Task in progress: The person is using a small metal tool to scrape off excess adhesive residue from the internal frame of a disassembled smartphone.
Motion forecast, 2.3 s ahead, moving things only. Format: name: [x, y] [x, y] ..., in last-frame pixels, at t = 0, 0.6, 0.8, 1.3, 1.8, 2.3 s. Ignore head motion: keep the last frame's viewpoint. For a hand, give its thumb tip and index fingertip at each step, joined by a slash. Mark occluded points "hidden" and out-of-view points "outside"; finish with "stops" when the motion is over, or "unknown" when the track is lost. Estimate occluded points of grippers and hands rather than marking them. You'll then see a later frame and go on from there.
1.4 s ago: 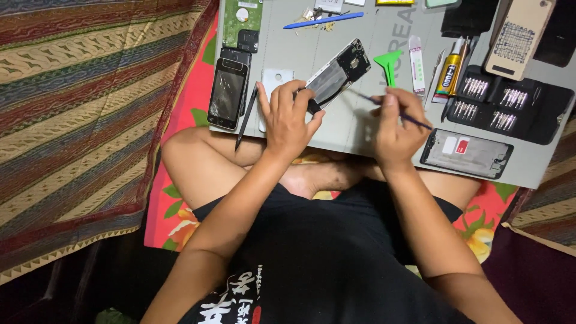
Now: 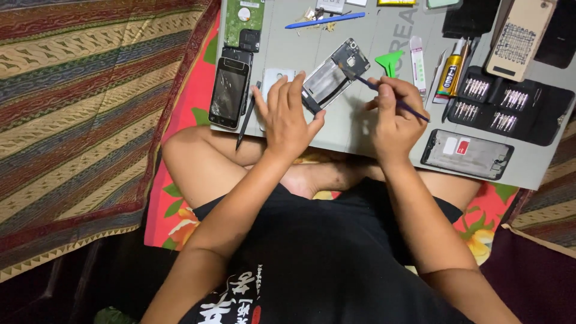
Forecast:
thin purple-handled brush tool: [385, 93] [349, 109] [354, 105] [349, 102] [353, 96] [356, 99]
right hand: [382, 85]/[379, 81] [341, 100]/[339, 97] [343, 99]/[340, 97] [338, 98]/[334, 97] [344, 94]/[338, 90] [348, 95]/[343, 94]

